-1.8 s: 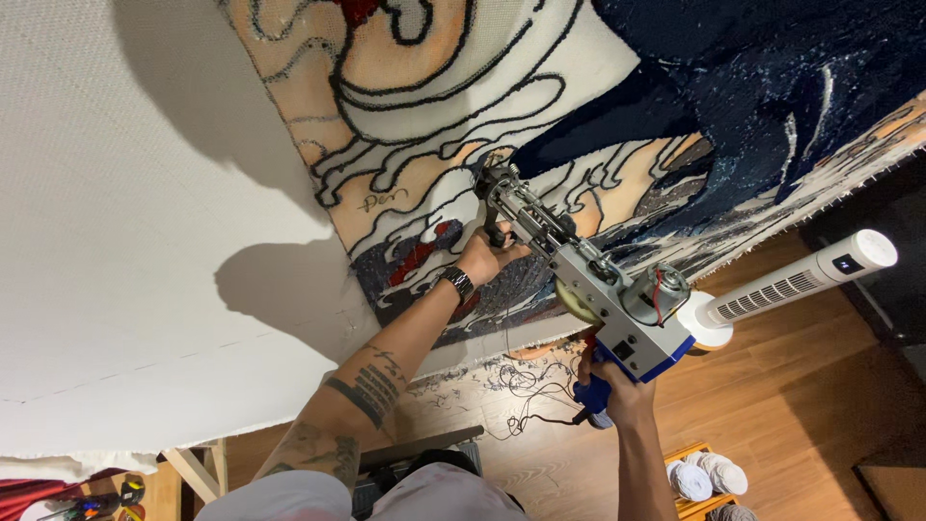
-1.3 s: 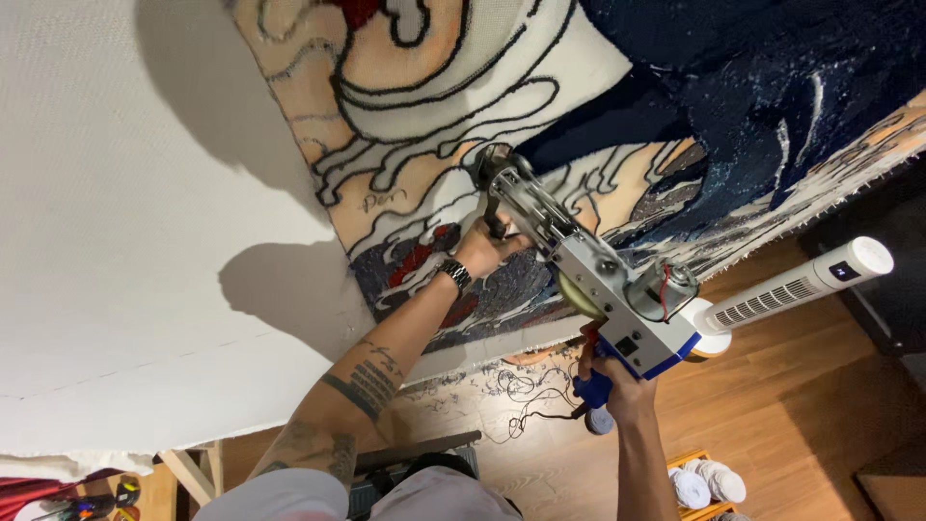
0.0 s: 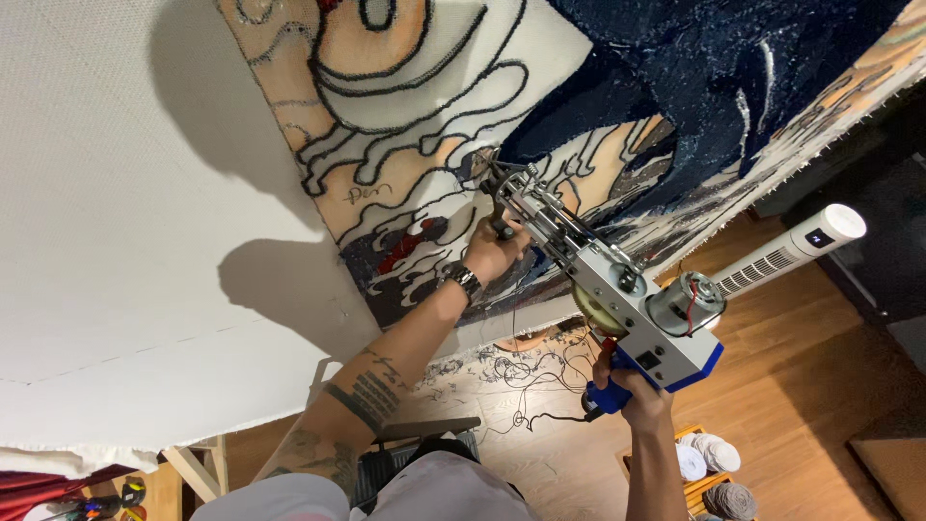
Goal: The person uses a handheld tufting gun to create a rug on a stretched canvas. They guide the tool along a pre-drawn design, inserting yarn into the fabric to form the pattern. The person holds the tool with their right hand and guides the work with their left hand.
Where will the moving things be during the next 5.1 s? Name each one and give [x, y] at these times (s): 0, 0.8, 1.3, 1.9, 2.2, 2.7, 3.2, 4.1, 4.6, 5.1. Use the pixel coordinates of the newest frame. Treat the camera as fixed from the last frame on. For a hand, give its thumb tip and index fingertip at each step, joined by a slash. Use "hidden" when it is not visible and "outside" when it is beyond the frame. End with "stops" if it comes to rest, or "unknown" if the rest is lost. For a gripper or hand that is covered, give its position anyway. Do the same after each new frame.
silver and blue tufting gun: [611, 294] [631, 295] [611, 293] [601, 285] [592, 273] [574, 260] [574, 256] [588, 248] [609, 273] [632, 293]
left hand: [522, 240]/[516, 229] [545, 253]/[541, 249] [535, 262]/[523, 265] [529, 262]/[522, 258] [528, 252]/[520, 245] [508, 232]/[507, 219] [510, 220]/[507, 211] [498, 198]/[488, 208] [520, 232]/[524, 220] [538, 247]/[537, 232]
right hand: [616, 373]/[614, 333] [634, 386]/[636, 341] [620, 377]/[615, 347] [611, 363]/[606, 336] [605, 351]/[602, 325] [581, 332]/[579, 309] [568, 319]/[570, 329] [590, 326]/[583, 299] [615, 356]/[610, 325] [636, 381]/[642, 338]

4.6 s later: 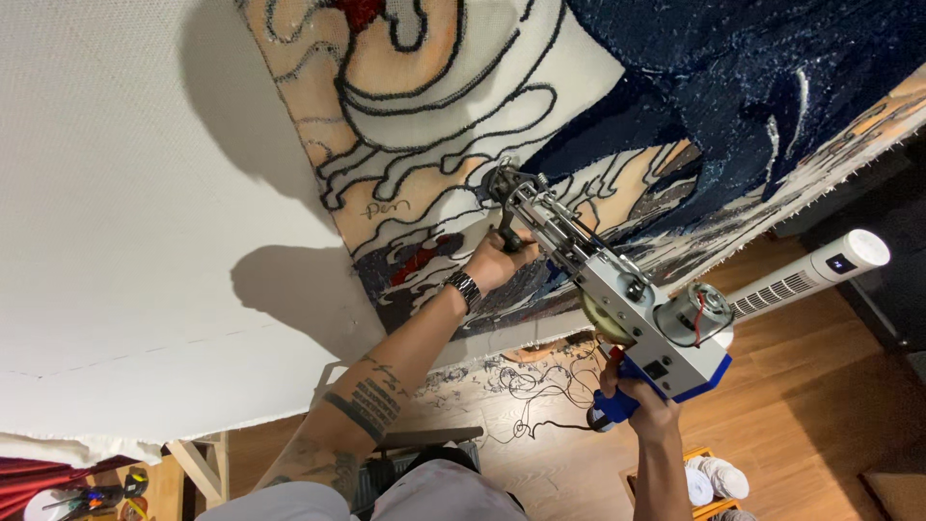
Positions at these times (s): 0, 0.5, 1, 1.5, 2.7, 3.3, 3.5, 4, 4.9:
silver and blue tufting gun: [619, 294] [642, 316] [625, 313] [614, 306] [575, 276] [584, 266] [584, 261] [595, 267] [622, 310]
left hand: [530, 245]/[535, 234] [547, 262]/[548, 247] [544, 275]/[544, 270] [539, 272]/[535, 272] [509, 234]/[509, 222] [508, 220]/[505, 218] [505, 212]/[491, 222] [530, 219]/[523, 206] [549, 255]/[550, 255]
right hand: [622, 381]/[618, 348] [643, 408]/[651, 363] [630, 402]/[623, 356] [621, 387]/[613, 356] [573, 348]/[576, 322] [581, 347]/[579, 323] [578, 346]/[576, 324] [590, 350]/[587, 324] [623, 398]/[624, 361]

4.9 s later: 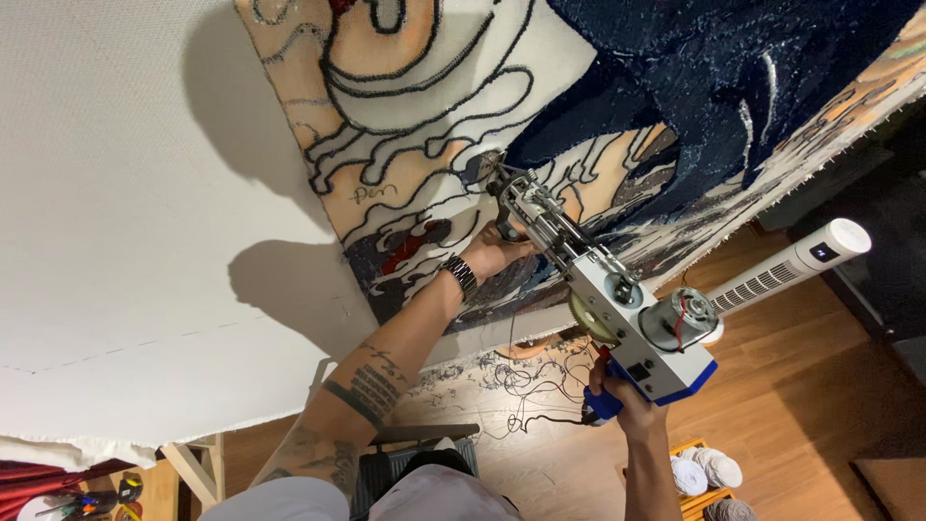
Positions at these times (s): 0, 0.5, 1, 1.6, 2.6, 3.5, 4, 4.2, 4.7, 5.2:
silver and blue tufting gun: [606, 295] [630, 301] [622, 302] [600, 297] [576, 270] [578, 263] [582, 249] [587, 251] [591, 267] [631, 288]
left hand: [535, 244]/[537, 245] [549, 248]/[553, 240] [552, 267]/[547, 261] [537, 274]/[530, 263] [521, 245]/[515, 235] [496, 225]/[507, 224] [524, 208]/[507, 210] [527, 221]/[523, 215] [527, 230]/[526, 235] [560, 243]/[562, 238]
right hand: [608, 379]/[609, 344] [628, 387]/[637, 346] [627, 391]/[634, 349] [607, 379]/[601, 346] [581, 345]/[573, 315] [576, 332]/[570, 309] [582, 328]/[577, 301] [588, 333]/[580, 306] [598, 352]/[593, 315] [634, 377]/[639, 335]

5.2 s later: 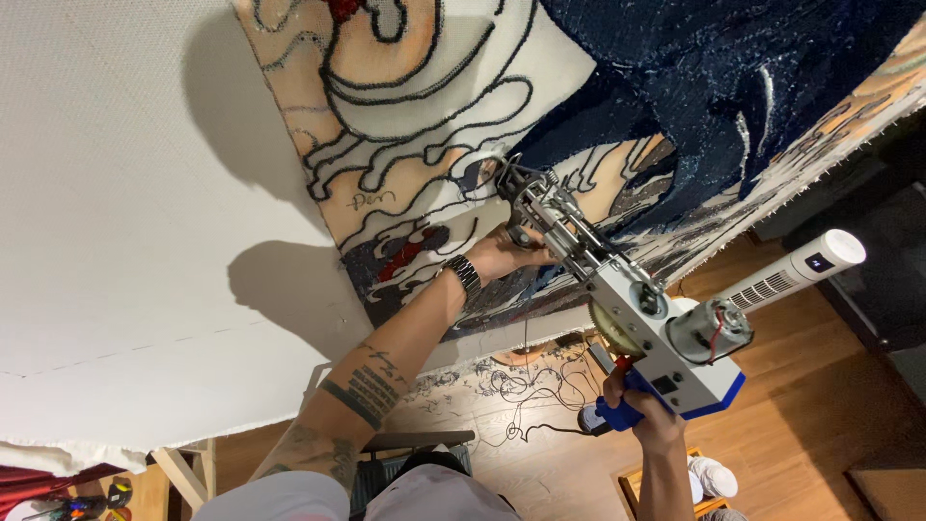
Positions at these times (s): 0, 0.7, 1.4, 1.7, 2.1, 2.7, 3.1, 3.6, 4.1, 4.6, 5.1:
silver and blue tufting gun: [628, 301] [631, 315] [611, 300] [603, 297] [592, 285] [569, 270] [567, 270] [577, 260] [586, 259] [604, 279] [631, 303]
left hand: [558, 255]/[559, 249] [540, 274]/[548, 271] [531, 273]/[534, 276] [524, 277]/[518, 280] [524, 263]/[514, 263] [512, 240]/[512, 234] [511, 242]/[497, 230] [518, 229]/[516, 222] [522, 217]/[520, 215] [529, 234]/[525, 231] [548, 252]/[551, 252]
right hand: [630, 390]/[636, 349] [636, 402]/[622, 359] [619, 387]/[610, 351] [613, 383]/[598, 348] [603, 369]/[599, 333] [570, 347]/[566, 315] [564, 335]/[564, 316] [577, 335]/[571, 309] [581, 341]/[579, 313] [607, 362]/[593, 323] [634, 390]/[639, 346]

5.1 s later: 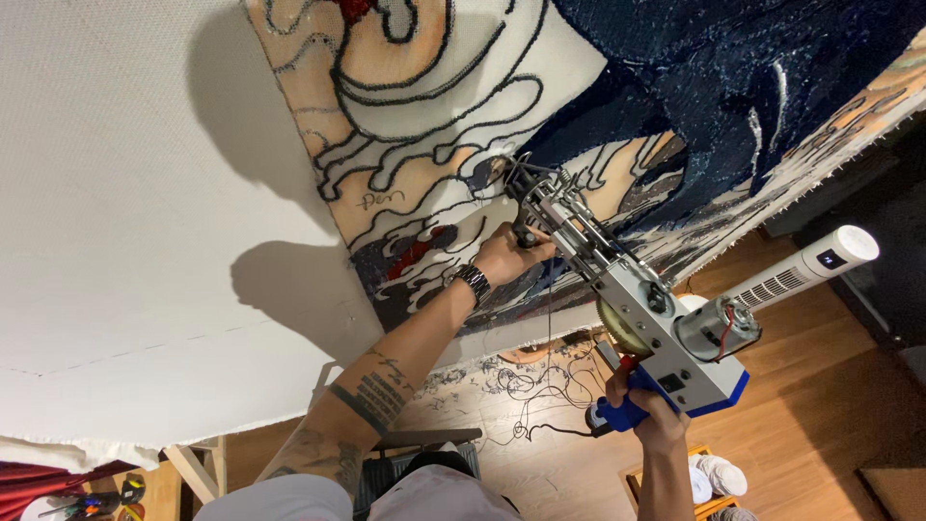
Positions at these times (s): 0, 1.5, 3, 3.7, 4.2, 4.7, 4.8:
silver and blue tufting gun: [635, 301] [591, 281] [587, 255] [607, 275] [634, 298] [621, 297] [621, 296]
left hand: [552, 250]/[555, 250] [531, 253]/[524, 251] [523, 202]/[514, 209] [542, 238]/[540, 238] [557, 255]/[552, 245] [551, 264]/[542, 260] [549, 265]/[540, 259]
right hand: [638, 388]/[644, 344] [597, 361]/[593, 332] [583, 334]/[583, 302] [614, 363]/[608, 318] [637, 386]/[640, 339] [629, 382]/[629, 339] [627, 380]/[626, 339]

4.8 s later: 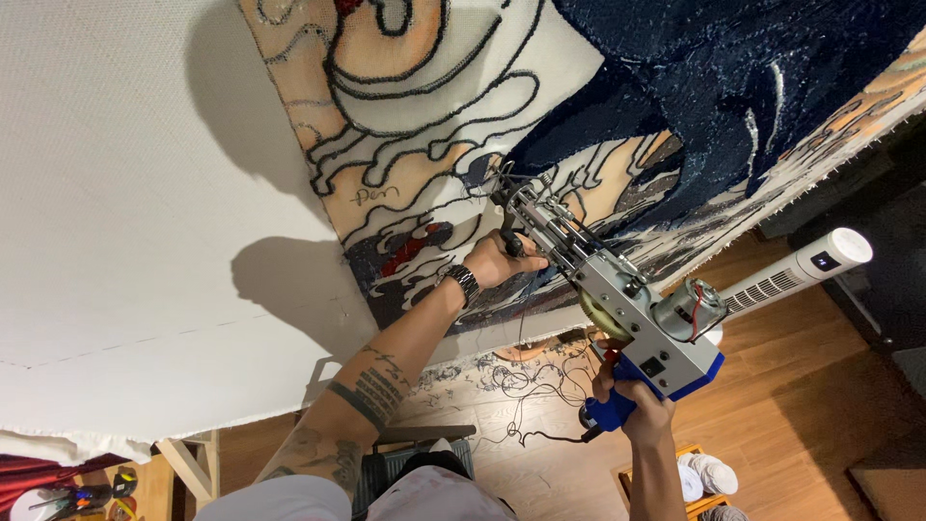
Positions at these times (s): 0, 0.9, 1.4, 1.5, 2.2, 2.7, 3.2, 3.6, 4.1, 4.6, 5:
silver and blue tufting gun: [615, 297] [604, 293] [592, 283] [587, 276] [569, 270] [573, 269] [578, 254] [585, 250] [603, 267] [634, 293] [633, 297]
left hand: [544, 264]/[536, 258] [541, 272]/[528, 258] [534, 263]/[526, 248] [532, 259]/[526, 249] [502, 234]/[498, 229] [492, 212]/[485, 219] [505, 215]/[496, 206] [505, 206]/[514, 196] [531, 231]/[529, 224] [562, 250]/[560, 246] [559, 259]/[557, 260]
right hand: [620, 380]/[619, 339] [610, 376]/[602, 345] [600, 366]/[594, 339] [593, 359]/[590, 335] [570, 340]/[565, 311] [573, 339]/[570, 314] [581, 330]/[573, 306] [586, 328]/[583, 302] [608, 352]/[596, 311] [635, 383]/[640, 337] [636, 387]/[638, 340]

